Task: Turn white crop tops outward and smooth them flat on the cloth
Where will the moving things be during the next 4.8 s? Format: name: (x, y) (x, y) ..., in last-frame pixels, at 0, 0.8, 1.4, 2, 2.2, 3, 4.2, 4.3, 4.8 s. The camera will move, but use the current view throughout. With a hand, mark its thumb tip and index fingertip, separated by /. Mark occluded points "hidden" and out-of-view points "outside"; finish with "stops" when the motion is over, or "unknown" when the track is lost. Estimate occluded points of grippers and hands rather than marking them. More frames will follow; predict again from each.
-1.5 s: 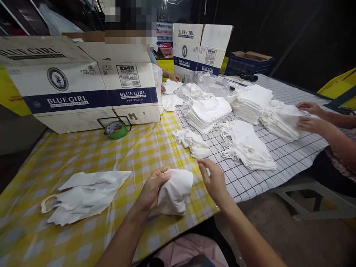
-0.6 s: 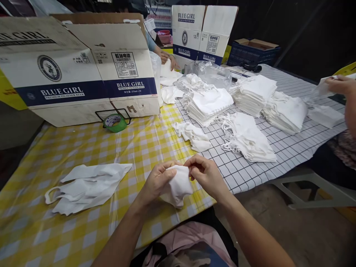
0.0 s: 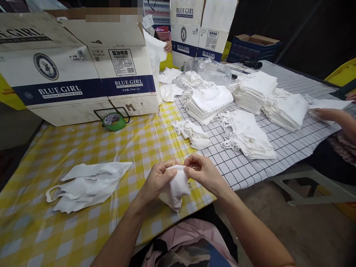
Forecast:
white crop top with thin straps: (176, 186) (175, 186) (172, 182) (177, 170) (176, 163) (173, 176) (157, 177) (157, 176) (157, 183)
left hand: (178, 169)/(181, 175) (175, 170)/(180, 175) (166, 168)/(174, 164) (158, 159)/(157, 155) (162, 180)/(166, 180) (153, 189)/(154, 191) unknown
right hand: (187, 171)/(186, 169) (185, 170)/(184, 168) (186, 168)/(180, 164) (192, 154)/(182, 156) (192, 149)/(182, 148) (199, 167)/(197, 168) (162, 188)/(159, 185) (159, 188)/(155, 182) (187, 172)/(186, 168)

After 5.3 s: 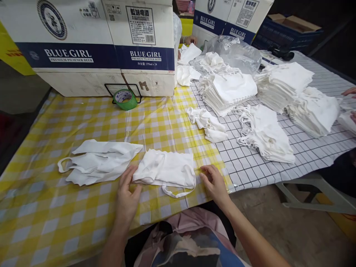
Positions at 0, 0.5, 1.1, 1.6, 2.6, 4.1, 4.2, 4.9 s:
white crop top with thin straps: (166, 169) (166, 169) (156, 168) (155, 168) (168, 168) stops
left hand: (140, 182)/(138, 167) (139, 172)/(139, 169) (123, 169)/(124, 166) (118, 170)/(120, 169) (170, 191)/(176, 183) (164, 177)/(163, 166) (170, 180)/(171, 167) (162, 181)/(165, 171)
right hand: (202, 174)/(201, 170) (194, 193)/(193, 177) (192, 193)/(188, 185) (192, 191)/(189, 192) (188, 173)/(186, 171) (186, 175)/(182, 175) (186, 175)/(182, 175) (174, 167)/(169, 158)

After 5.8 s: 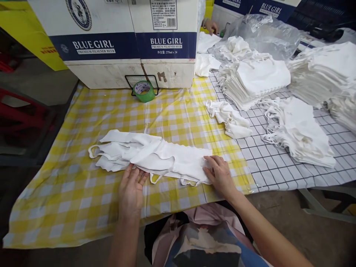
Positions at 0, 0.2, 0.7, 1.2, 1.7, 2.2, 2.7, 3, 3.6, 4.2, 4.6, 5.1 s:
left hand: (139, 169)/(135, 162) (141, 174)/(134, 167) (159, 176)/(159, 176) (149, 181)/(149, 178) (143, 185)/(143, 183) (143, 174)/(142, 171) (139, 167)/(146, 172) (140, 169)/(144, 176) (123, 179)/(115, 176) (190, 183)/(192, 185) (183, 174)/(179, 172) (176, 169)/(179, 173)
right hand: (206, 167)/(204, 158) (209, 167)/(206, 160) (206, 161)/(201, 152) (168, 154)/(163, 154) (173, 150)/(170, 152) (170, 149)/(173, 154) (172, 138)/(179, 144) (172, 137)/(176, 144) (224, 157)/(221, 158) (217, 165)/(216, 167) (211, 156)/(212, 158) (208, 149)/(214, 158)

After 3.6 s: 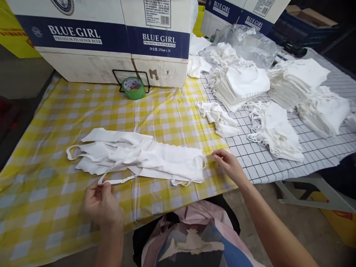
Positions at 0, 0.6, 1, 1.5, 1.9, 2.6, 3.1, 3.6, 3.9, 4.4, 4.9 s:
white crop top with thin straps: (164, 161) (166, 160) (167, 160) (167, 160) (169, 160) (167, 161) (166, 163) (165, 164) (164, 164) (163, 164) (164, 173)
left hand: (110, 182)/(101, 179) (183, 182)/(185, 184) (176, 173)/(171, 171) (169, 168)/(172, 173) (165, 167)/(168, 173) (164, 170)/(168, 169) (161, 184)/(165, 177) (125, 170)/(122, 163) (132, 168)/(127, 165) (92, 194)/(98, 187) (97, 192)/(91, 185)
right hand: (215, 155)/(212, 157) (209, 163)/(208, 165) (204, 154)/(205, 156) (201, 147)/(206, 156) (200, 145)/(207, 154) (201, 156)/(200, 157) (203, 149)/(204, 154) (210, 153)/(208, 154) (192, 165)/(199, 155) (193, 190)/(187, 193) (190, 205)/(188, 208)

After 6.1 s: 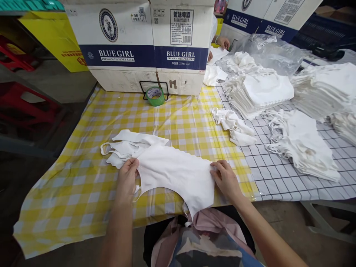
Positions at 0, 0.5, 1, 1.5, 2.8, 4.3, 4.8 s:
white crop top with thin straps: (176, 176) (193, 174) (197, 179) (197, 179) (196, 181) (197, 182) (195, 174)
left hand: (140, 160)/(139, 161) (214, 198)/(217, 191) (187, 184)/(191, 174) (191, 202)/(190, 201) (175, 181)/(173, 185) (189, 170)/(189, 165) (188, 167)/(185, 157)
right hand: (214, 171)/(211, 166) (223, 164)/(217, 165) (220, 167)/(217, 165) (221, 169)/(217, 169) (215, 163)/(216, 165) (210, 168)/(203, 162) (218, 160)/(211, 150)

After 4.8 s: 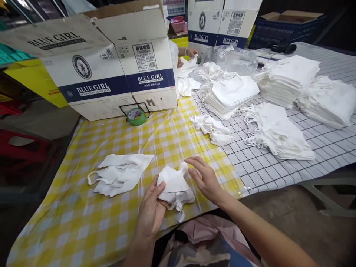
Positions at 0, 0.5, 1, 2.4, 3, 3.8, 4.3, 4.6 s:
white crop top with thin straps: (175, 186) (187, 157) (195, 125) (183, 87) (182, 85) (183, 77) stops
left hand: (165, 182)/(164, 171) (171, 155)/(166, 153) (196, 128)/(195, 125) (187, 116)/(184, 119) unknown
right hand: (191, 169)/(185, 160) (191, 150)/(189, 154) (202, 122)/(196, 125) (182, 81)/(184, 81) (182, 81)/(183, 80) (189, 83)/(187, 80) (229, 147)/(230, 137) (233, 142)/(231, 137)

